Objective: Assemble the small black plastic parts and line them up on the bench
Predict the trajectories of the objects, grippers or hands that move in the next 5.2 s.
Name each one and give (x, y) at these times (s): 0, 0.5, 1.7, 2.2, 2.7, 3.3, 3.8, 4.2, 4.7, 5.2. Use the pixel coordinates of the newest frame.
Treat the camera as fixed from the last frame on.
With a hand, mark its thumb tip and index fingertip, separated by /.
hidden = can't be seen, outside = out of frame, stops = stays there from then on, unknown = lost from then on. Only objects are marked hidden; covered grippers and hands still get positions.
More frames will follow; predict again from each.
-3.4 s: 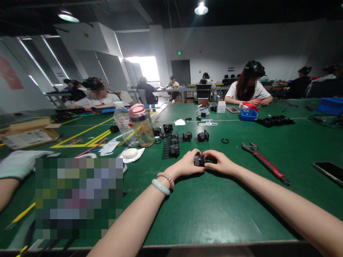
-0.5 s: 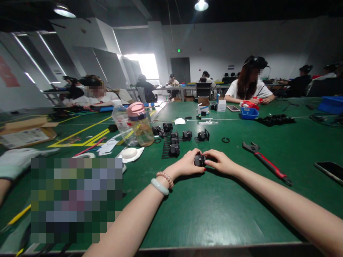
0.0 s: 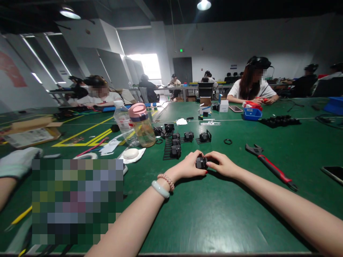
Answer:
left hand: (206, 174)/(205, 159) (205, 173)/(204, 158) (204, 172)/(204, 157) (204, 172)/(203, 157) (200, 169)/(200, 155) stops
right hand: (208, 165)/(204, 159) (207, 165)/(204, 158) (207, 169)/(204, 157) (207, 167)/(203, 157) (204, 163)/(200, 155) (203, 161)/(199, 155) (203, 159)/(199, 156) (203, 160)/(200, 154) (204, 165)/(201, 155) (203, 163)/(200, 155)

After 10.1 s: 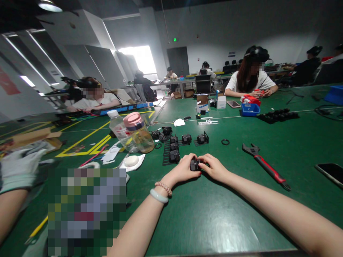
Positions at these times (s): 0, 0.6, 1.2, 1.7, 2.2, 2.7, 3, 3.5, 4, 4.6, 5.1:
right hand: (200, 165)/(197, 160) (202, 170)/(198, 160) (202, 170)/(198, 161) (201, 168)/(196, 160) (201, 167)/(197, 158) (204, 158)/(205, 163) (206, 155)/(206, 163) (207, 155)/(206, 159) (202, 171)/(198, 161) (201, 169)/(197, 159) (201, 165)/(197, 160)

